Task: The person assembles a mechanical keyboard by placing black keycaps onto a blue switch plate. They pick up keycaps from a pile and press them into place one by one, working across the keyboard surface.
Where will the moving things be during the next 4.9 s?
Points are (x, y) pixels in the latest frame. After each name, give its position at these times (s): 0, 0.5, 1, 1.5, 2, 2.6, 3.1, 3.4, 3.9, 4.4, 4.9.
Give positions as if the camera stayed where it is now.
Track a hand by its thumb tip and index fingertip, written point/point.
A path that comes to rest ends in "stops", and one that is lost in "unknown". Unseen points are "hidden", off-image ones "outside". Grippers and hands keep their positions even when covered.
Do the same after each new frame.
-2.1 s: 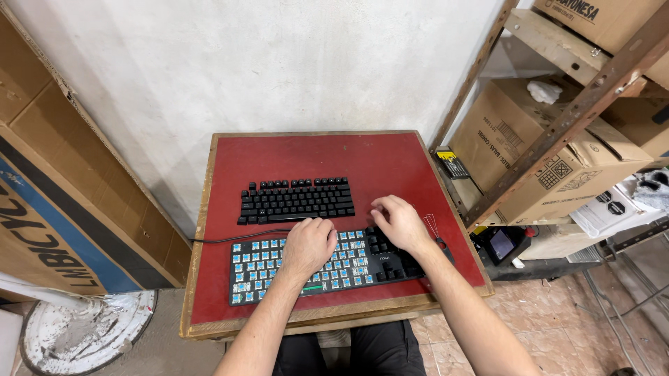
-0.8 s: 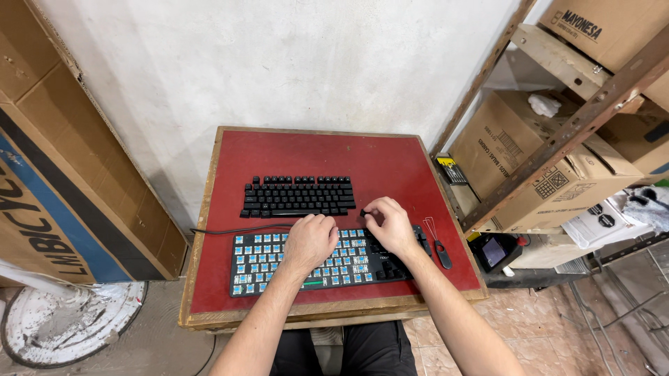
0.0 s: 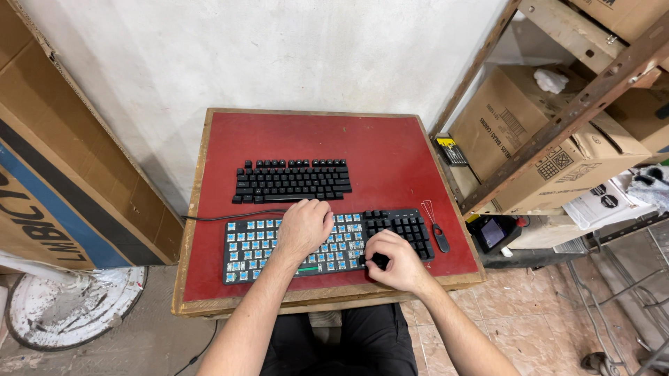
long black Shift keycap: (341, 188) (341, 188) (341, 188) (341, 188) (341, 188) (362, 195) (356, 197) (353, 236) (352, 253) stops
right hand: (369, 261)/(365, 258) (370, 265)/(367, 264) (369, 257)/(367, 254) (363, 197)/(362, 190) (356, 202)/(350, 187) (366, 196)/(368, 189) (363, 205)/(361, 197) (360, 240)/(358, 237) (363, 253)/(359, 254) (370, 254)/(358, 254) (370, 247)/(359, 250)

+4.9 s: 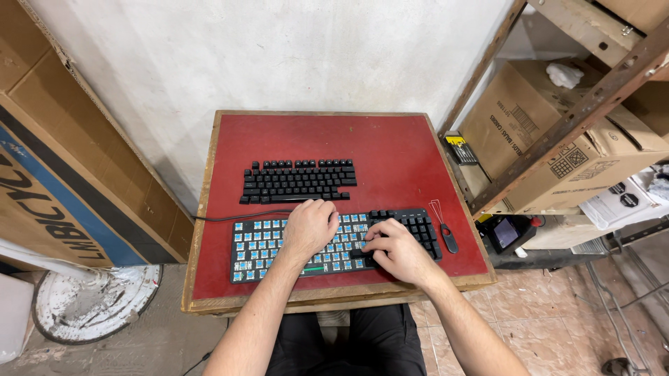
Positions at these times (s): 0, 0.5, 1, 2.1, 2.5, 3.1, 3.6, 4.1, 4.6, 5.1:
wide black Enter keycap: (348, 182) (348, 182) (348, 182) (357, 242) stops
right hand: (377, 247)/(365, 250) (360, 191)/(353, 188) (362, 186)/(353, 181) (367, 245)/(361, 242) stops

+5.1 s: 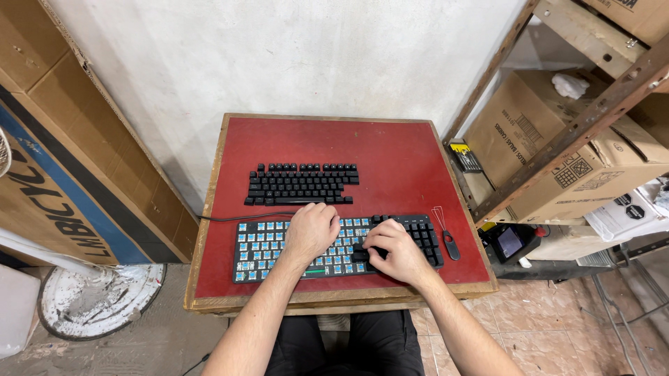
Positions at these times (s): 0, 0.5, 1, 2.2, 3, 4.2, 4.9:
right hand: (370, 248)/(365, 248) (370, 250)/(365, 249) (372, 249)/(365, 248) (381, 245)/(373, 247) (376, 247)/(371, 244) (377, 243)/(365, 244) (381, 248)/(378, 243)

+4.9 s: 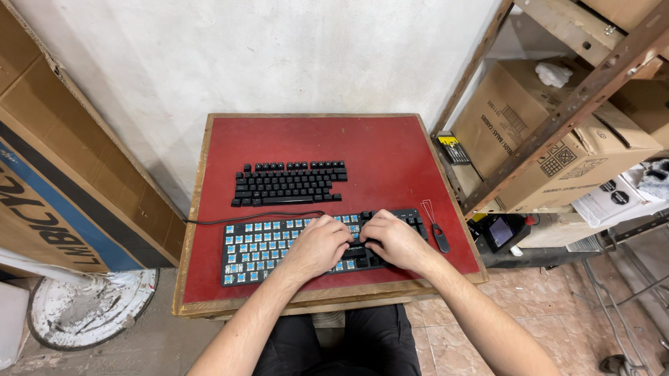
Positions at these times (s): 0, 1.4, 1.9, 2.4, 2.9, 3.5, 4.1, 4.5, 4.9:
short black keycap: (342, 176) (342, 176) (342, 176) (342, 176) (340, 178) (352, 191) (351, 236) stops
left hand: (347, 246)/(348, 242) (341, 247)/(345, 250) (345, 253)/(341, 253) (326, 232)/(321, 214) (322, 230)/(318, 219) stops
right hand: (369, 246)/(366, 243) (377, 247)/(368, 248) (377, 252)/(370, 256) (371, 226)/(362, 221) (352, 191)/(345, 177) (358, 196)/(357, 192) (359, 239)/(355, 234) stops

